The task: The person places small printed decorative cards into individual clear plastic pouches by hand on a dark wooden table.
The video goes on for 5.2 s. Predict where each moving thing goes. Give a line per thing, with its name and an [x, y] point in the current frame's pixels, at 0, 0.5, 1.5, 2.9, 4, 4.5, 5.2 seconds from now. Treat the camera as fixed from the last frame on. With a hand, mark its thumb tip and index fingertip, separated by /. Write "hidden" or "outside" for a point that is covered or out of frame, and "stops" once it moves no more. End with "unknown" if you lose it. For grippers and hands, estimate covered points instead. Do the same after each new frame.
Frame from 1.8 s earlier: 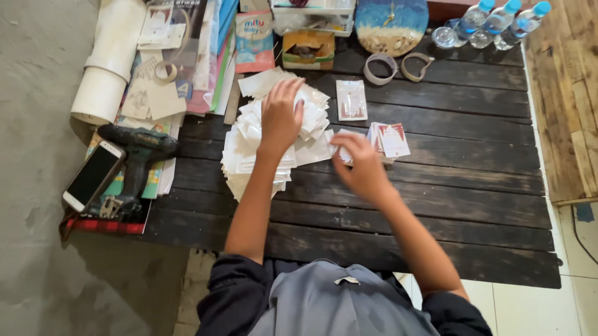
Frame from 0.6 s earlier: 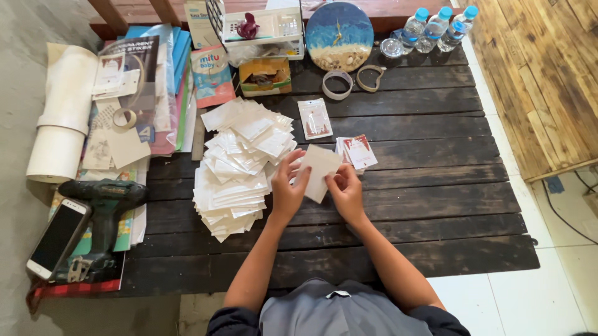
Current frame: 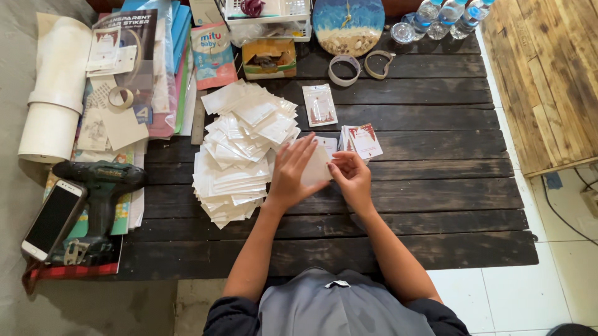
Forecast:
white card with red-brown print: [365, 142] [365, 142] [365, 142] [365, 142] [372, 141] [340, 157] [340, 162]
left hand: [330, 175]/[317, 141] [330, 183]/[329, 163] [330, 179]/[324, 151] [331, 175]/[321, 152] [332, 176]/[322, 153] [330, 176]/[324, 155] [327, 176]/[315, 146]
right hand: [330, 165]/[335, 155] [327, 171]/[333, 160] [328, 170]/[318, 165] [380, 149]/[394, 144] [384, 149]/[389, 141] [351, 151]/[349, 140] [333, 176]/[345, 147]

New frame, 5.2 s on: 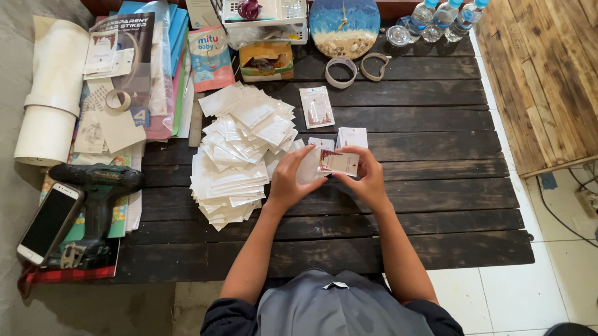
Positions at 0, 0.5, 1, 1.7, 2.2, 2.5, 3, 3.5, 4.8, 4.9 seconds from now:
clear plastic pouch with white backing: [309, 166] [310, 169] [310, 170] [320, 174] [320, 172] [324, 178] [325, 177] [324, 174] [320, 161] [320, 161]
white card with red-brown print: [338, 162] [340, 166] [333, 166] [323, 174] [320, 173] [323, 178] [324, 179] [323, 179] [319, 165] [320, 165]
left hand: [326, 177]/[314, 146] [327, 182]/[319, 149] [327, 182]/[321, 152] [332, 188]/[330, 159] [331, 184]/[328, 156] [335, 190]/[336, 164] [339, 190]/[338, 168] [333, 176]/[318, 147] [313, 167]/[299, 136] [311, 165]/[298, 136]
right hand: [331, 176]/[344, 147] [334, 175]/[342, 153] [331, 176]/[334, 152] [324, 182]/[325, 147] [333, 170]/[325, 151] [330, 177]/[329, 156] [330, 174]/[330, 157] [330, 166]/[327, 158] [329, 168]/[339, 145] [329, 169]/[339, 146]

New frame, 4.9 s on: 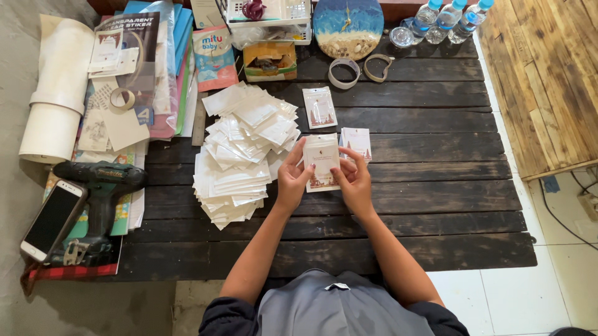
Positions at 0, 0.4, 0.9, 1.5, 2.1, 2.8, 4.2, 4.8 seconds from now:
clear plastic pouch with white backing: [322, 162] [321, 161] [323, 163] [328, 161] [326, 158] [323, 108] stops
white card with red-brown print: [322, 166] [321, 165] [323, 166] [328, 164] [326, 161] [324, 111] stops
clear plastic pouch with white backing: hidden hidden hidden hidden hidden hidden [297, 139] [313, 161]
left hand: [313, 166]/[301, 137] [314, 165]/[303, 138] [314, 161]/[305, 145] [325, 176]/[316, 144] [322, 174]/[310, 138] [323, 171]/[327, 161] [321, 175]/[322, 173] [307, 164]/[294, 157]
right hand: [332, 170]/[341, 147] [329, 171]/[338, 147] [331, 170]/[341, 147] [336, 166]/[346, 145] [336, 168]/[345, 143] [330, 114]/[334, 97] [307, 161]/[316, 131] [342, 159]/[330, 173]

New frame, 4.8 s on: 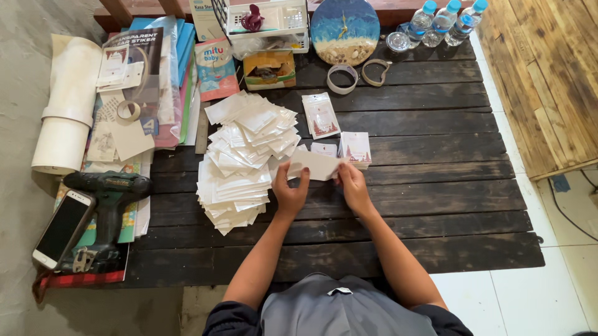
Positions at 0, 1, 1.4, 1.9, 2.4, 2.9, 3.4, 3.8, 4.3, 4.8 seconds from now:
clear plastic pouch with white backing: [314, 165] [315, 174] [319, 174] [326, 155] [319, 155] [324, 157] [321, 150] [319, 149] [318, 148] [323, 159]
left hand: [308, 169]/[295, 162] [334, 190]/[319, 159] [335, 188]/[321, 156] [336, 179]/[326, 128] [331, 179]/[326, 127] [338, 174]/[340, 139] [332, 168]/[329, 128] [331, 166]/[323, 124] [335, 165]/[325, 123] [337, 175]/[334, 134]
right hand: [342, 163]/[331, 177] [329, 176]/[329, 173] [332, 169]/[333, 160] [338, 156]/[333, 134] [336, 157]/[329, 143] [336, 156]/[334, 140] [333, 148]/[336, 139] [334, 148]/[333, 141] [339, 148]/[330, 145] [342, 158]/[322, 158]

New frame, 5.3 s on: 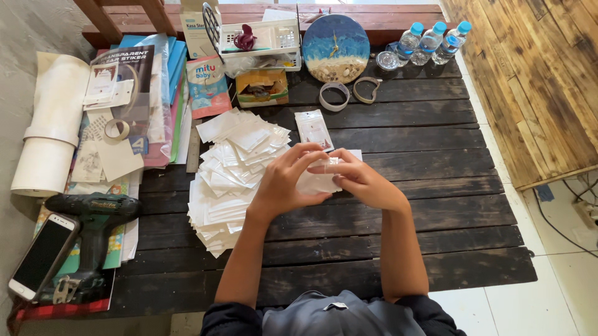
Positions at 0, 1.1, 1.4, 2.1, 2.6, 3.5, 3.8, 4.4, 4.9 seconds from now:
clear plastic pouch with white backing: [318, 178] [306, 169] [306, 169] [306, 171] [315, 181] [313, 179] [308, 166] [312, 172] [310, 171]
white card with red-brown print: [351, 157] [351, 157] [356, 166] [358, 162] [347, 155] [362, 155] [364, 153] [354, 160] [343, 165]
left hand: [331, 195]/[328, 156] [317, 187]/[308, 149] [316, 187]/[309, 149] [319, 191]/[311, 149] [327, 206]/[328, 162] [327, 213]/[329, 162] [327, 184]/[309, 144] [331, 192]/[319, 152] [328, 189]/[317, 150]
right hand: [336, 179]/[314, 172] [349, 173]/[360, 152] [354, 172]/[366, 156] [365, 162]/[367, 155] [349, 155]/[350, 150] [351, 172]/[346, 135] [363, 155]/[365, 136] [344, 156]/[357, 145] [333, 167]/[338, 138]

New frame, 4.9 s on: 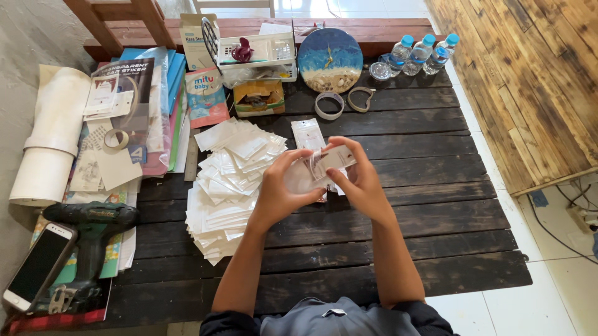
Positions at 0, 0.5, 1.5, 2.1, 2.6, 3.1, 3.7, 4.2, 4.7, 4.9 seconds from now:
clear plastic pouch with white backing: [305, 175] [308, 174] [314, 167] [320, 172] [324, 176] [318, 174] [317, 170] [316, 170] [313, 149] [339, 133]
white card with red-brown print: [332, 162] [310, 173] [313, 168] [321, 177] [325, 181] [319, 180] [318, 175] [317, 175] [314, 154] [338, 138]
left hand: [322, 193]/[312, 155] [320, 191]/[309, 150] [333, 190]/[312, 147] [308, 159]/[304, 142] [314, 160]/[311, 151] [299, 159]/[304, 149] [295, 157]/[299, 150] [295, 156]/[299, 148] [286, 151]/[281, 134] [270, 151]/[261, 132]
right hand: [327, 171]/[332, 143] [326, 167]/[318, 136] [329, 165]/[321, 154] [333, 149]/[330, 151] [317, 158]/[325, 157] [328, 149]/[325, 154] [328, 147]/[321, 147] [327, 148]/[320, 148] [322, 163]/[327, 137] [343, 140]/[347, 134]

